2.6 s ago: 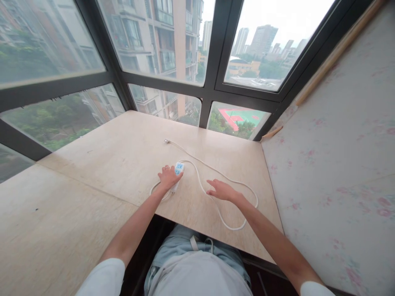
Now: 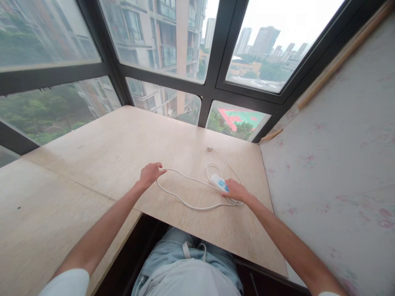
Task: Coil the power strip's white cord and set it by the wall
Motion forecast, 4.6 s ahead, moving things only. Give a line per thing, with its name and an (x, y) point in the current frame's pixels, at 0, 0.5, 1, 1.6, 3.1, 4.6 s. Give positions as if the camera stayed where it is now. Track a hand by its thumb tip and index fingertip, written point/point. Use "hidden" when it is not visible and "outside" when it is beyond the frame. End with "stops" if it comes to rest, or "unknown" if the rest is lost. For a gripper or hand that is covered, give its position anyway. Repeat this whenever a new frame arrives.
white power strip with cord: (222, 185) (211, 198) (211, 198) (216, 201) (216, 189) (219, 191)
left hand: (166, 170)/(162, 168) (191, 153)/(187, 150) (198, 158)/(200, 154) (208, 211)/(205, 200) (147, 175)/(150, 172) (209, 167)/(206, 164)
right hand: (222, 194)/(225, 186) (214, 207)/(215, 198) (211, 205)/(217, 198) (190, 184)/(191, 169) (205, 179)/(207, 174) (208, 177)/(212, 177)

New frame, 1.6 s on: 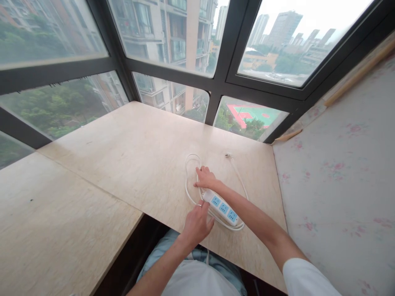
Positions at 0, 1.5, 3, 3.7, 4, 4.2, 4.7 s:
white power strip with cord: (221, 206) (221, 193) (225, 195) (230, 206) (222, 209) (211, 207) (209, 205)
left hand: (211, 217)/(209, 205) (150, 174)/(154, 171) (215, 169)/(212, 165) (233, 197)/(217, 180) (228, 204)/(218, 181) (220, 206)/(219, 182) (214, 221)/(213, 202)
right hand: (194, 186)/(195, 169) (210, 182)/(213, 176) (214, 180)/(218, 179) (220, 170)/(217, 169) (225, 172)/(222, 170) (226, 177)/(225, 169) (227, 182)/(227, 171)

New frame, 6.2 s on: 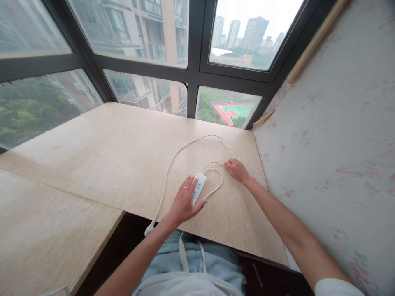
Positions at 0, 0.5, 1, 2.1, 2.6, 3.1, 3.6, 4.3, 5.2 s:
white power strip with cord: (195, 192) (196, 190) (190, 183) (184, 173) (182, 178) (185, 180) (182, 177) (183, 173) (164, 168)
left hand: (204, 201)/(198, 179) (203, 192)/(203, 177) (195, 181)/(194, 170) (190, 170)/(189, 160) (190, 171)/(189, 166) unknown
right hand: (225, 166)/(224, 167) (224, 164)/(230, 168) (221, 166)/(231, 170) (212, 164)/(207, 164) (168, 175)/(165, 173) (164, 174)/(163, 176) (147, 162)/(146, 164) (209, 137)/(207, 137) (216, 165)/(206, 158)

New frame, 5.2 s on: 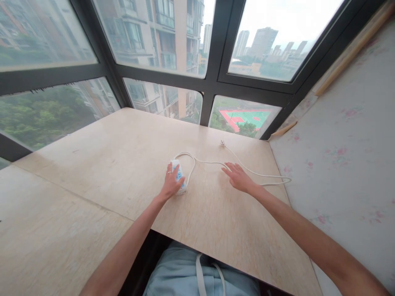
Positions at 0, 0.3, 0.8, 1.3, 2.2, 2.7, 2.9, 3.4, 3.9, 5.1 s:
white power strip with cord: (179, 177) (178, 175) (178, 176) (178, 177) (179, 182) (198, 185) (197, 186) (199, 187) (205, 190) (204, 186)
left hand: (183, 176)/(179, 165) (184, 187)/(188, 179) (177, 195)/(191, 182) (179, 197)/(191, 188) (197, 182)/(189, 172) (200, 187)/(202, 175) (197, 196)/(198, 182) (202, 195)/(197, 182) (200, 187)/(199, 177) (184, 206)/(197, 204)
right hand: (233, 177)/(222, 168) (228, 173)/(223, 168) (235, 180)/(232, 179) (231, 191)/(227, 185) (229, 202)/(226, 198) (221, 201)/(220, 206) (221, 201)/(218, 198) (222, 203)/(217, 194) (223, 201)/(216, 194) (202, 197)/(210, 187)

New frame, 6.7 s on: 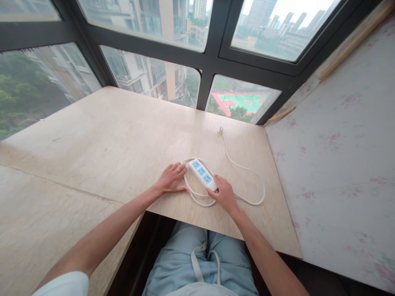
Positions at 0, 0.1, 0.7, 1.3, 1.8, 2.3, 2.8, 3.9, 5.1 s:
white power strip with cord: (204, 174) (204, 175) (205, 178) (207, 181) (207, 180) (198, 177) (196, 174) (194, 182) (197, 183)
left hand: (190, 191)/(189, 171) (190, 189)/(188, 170) (193, 187)/(191, 166) (204, 187)/(214, 176) (207, 188)/(211, 175) (205, 183)/(202, 172) (204, 177)/(195, 171) (209, 177)/(218, 167) (191, 165)/(188, 159)
right hand: (209, 187)/(211, 175) (209, 188)/(212, 177) (212, 192)/(215, 182) (211, 193)/(215, 182) (223, 195)/(222, 184) (249, 195)/(249, 196) (239, 185)/(240, 189) (234, 210)/(232, 193) (222, 187)/(221, 188)

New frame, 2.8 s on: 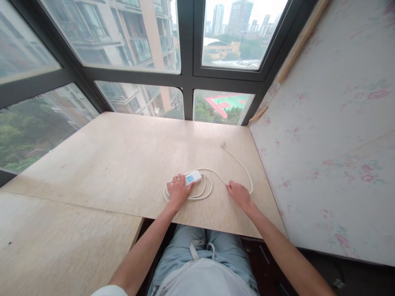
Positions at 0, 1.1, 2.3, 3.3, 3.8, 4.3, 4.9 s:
white power strip with cord: (186, 180) (186, 187) (188, 188) stops
left hand: (193, 182)/(186, 177) (199, 181)/(206, 171) (182, 172)/(179, 167) (194, 188)/(201, 176) (195, 185)/(200, 173) (197, 183)/(200, 171) (197, 182)/(196, 170)
right hand: (227, 184)/(229, 188) (223, 208)/(220, 193) (211, 189)/(211, 189) (211, 190)/(209, 190) (209, 205)/(205, 198) (193, 202)/(201, 191) (205, 200)/(202, 190)

